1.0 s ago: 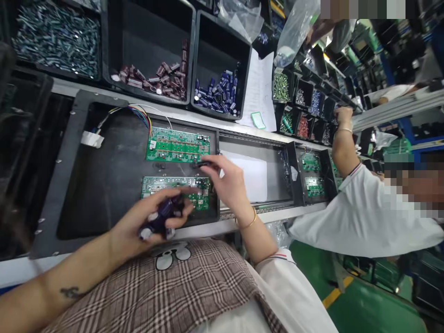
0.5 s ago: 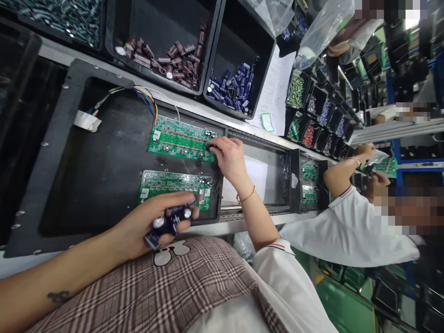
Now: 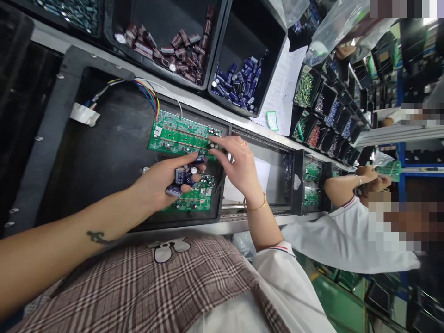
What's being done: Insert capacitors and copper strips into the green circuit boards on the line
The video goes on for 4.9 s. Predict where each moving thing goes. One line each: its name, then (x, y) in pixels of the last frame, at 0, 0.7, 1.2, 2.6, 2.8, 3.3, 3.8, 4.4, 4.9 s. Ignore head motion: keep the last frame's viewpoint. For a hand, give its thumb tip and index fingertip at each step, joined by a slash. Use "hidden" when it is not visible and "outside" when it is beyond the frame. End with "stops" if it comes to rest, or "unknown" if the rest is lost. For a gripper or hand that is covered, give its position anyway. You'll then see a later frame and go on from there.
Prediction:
handful of blue capacitors: (184, 178) (188, 187) (188, 185) (189, 185) (188, 187) (183, 203) (175, 206) (177, 253) (170, 252)
left hand: (198, 158)/(201, 160) (204, 170)/(206, 169) (200, 162)/(205, 169) (200, 162)/(203, 172) (205, 164)/(207, 171) (205, 177)/(206, 179) (194, 182)/(197, 181) (201, 235)/(209, 238) (196, 227)/(192, 235)
right hand: (210, 151)/(204, 141) (213, 154)/(209, 154) (209, 157)/(205, 153) (218, 152)/(215, 153) (212, 162)/(212, 155) (225, 159)/(222, 158) (217, 158)/(217, 159) (206, 197)/(207, 195) (204, 197)/(207, 194)

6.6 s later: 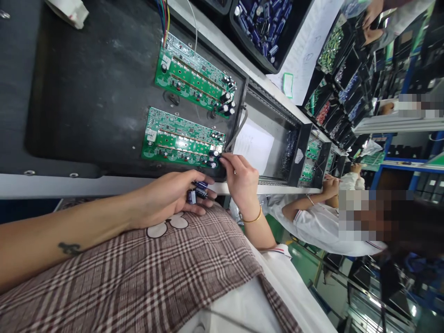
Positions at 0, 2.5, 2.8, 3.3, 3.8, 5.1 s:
handful of brown capacitors: hidden (163, 135) (161, 145) (162, 142) (152, 118) (139, 125)
left hand: (208, 178)/(216, 184) (168, 111)/(174, 126) (174, 120)/(178, 136) (188, 113)/(187, 131) (178, 104)/(179, 109) (155, 99)/(166, 107)
right hand: (223, 159)/(220, 157) (224, 172)/(216, 172) (222, 172)/(213, 170) (209, 112)/(189, 100) (209, 96)/(202, 99) (190, 87)/(182, 90)

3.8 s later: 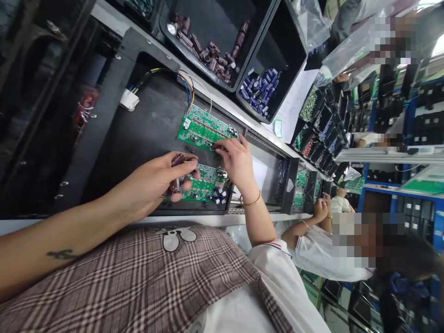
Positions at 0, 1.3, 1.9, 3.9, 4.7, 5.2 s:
black tray with two green circuit boards: (299, 188) (299, 188) (299, 188) (301, 191) (270, 181) (256, 174)
handful of brown capacitors: (180, 174) (168, 178) (165, 180) hidden hidden hidden
handful of brown capacitors: hidden hidden hidden hidden (229, 65) (246, 113)
left hand: (202, 164)/(199, 164) (182, 158)/(190, 162) (178, 159)/(192, 161) (170, 159)/(180, 159) (230, 81)/(218, 60) unknown
right hand: (220, 147)/(213, 148) (207, 143)/(199, 142) (188, 135)/(186, 134) (285, 203)/(280, 208) (254, 212)/(253, 210) (278, 171)/(274, 168)

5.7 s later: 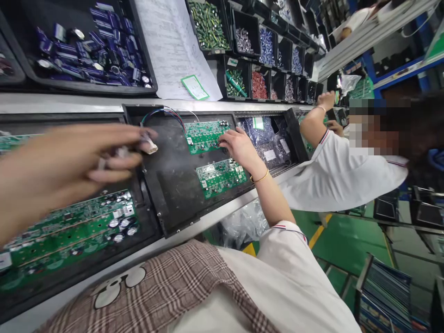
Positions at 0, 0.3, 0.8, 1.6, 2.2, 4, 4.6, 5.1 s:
black tray with two green circuit boards: (194, 165) (194, 165) (194, 165) (194, 165) (194, 165) (194, 169) (206, 172) outside
handful of brown capacitors: (121, 154) (185, 177) (193, 179) (193, 173) (194, 173) hidden hidden hidden
left hand: (151, 146)/(160, 145) (189, 164)/(197, 173) (198, 166)/(202, 167) (191, 162)/(197, 164) (193, 161)/(196, 165) unknown
right hand: (219, 143)/(218, 144) (218, 144)/(214, 145) (211, 154)/(203, 150) (209, 146)/(201, 148) (208, 148)/(202, 147) (251, 139)/(253, 135) (267, 153)/(258, 144) (114, 204)/(141, 167)

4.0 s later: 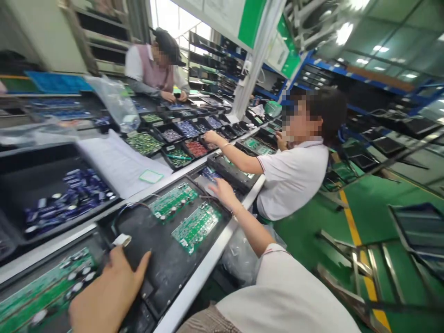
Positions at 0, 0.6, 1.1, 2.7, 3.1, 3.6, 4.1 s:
black tray with two green circuit boards: (173, 236) (175, 229) outside outside stops
right hand: (205, 186)/(207, 181) (208, 191)/(209, 187) (99, 309)/(120, 262) outside outside outside outside

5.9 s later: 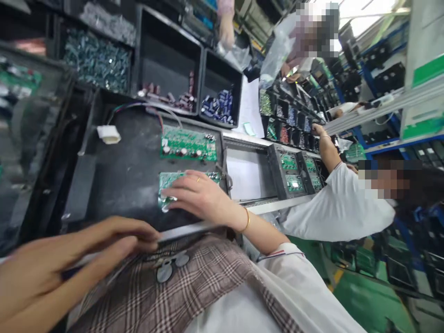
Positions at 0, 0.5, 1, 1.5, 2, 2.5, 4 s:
handful of blue capacitors: hidden hidden (223, 106) (219, 83) (204, 113) (202, 171) (203, 177)
blue capacitor: hidden hidden (233, 115) (216, 145) (209, 143) (209, 147) hidden
right hand: (176, 199)/(171, 190) (233, 116)/(229, 115) (233, 116)/(232, 114) (215, 147)/(215, 146) (206, 141)/(210, 144) (206, 144)/(209, 146) (213, 153)/(211, 154)

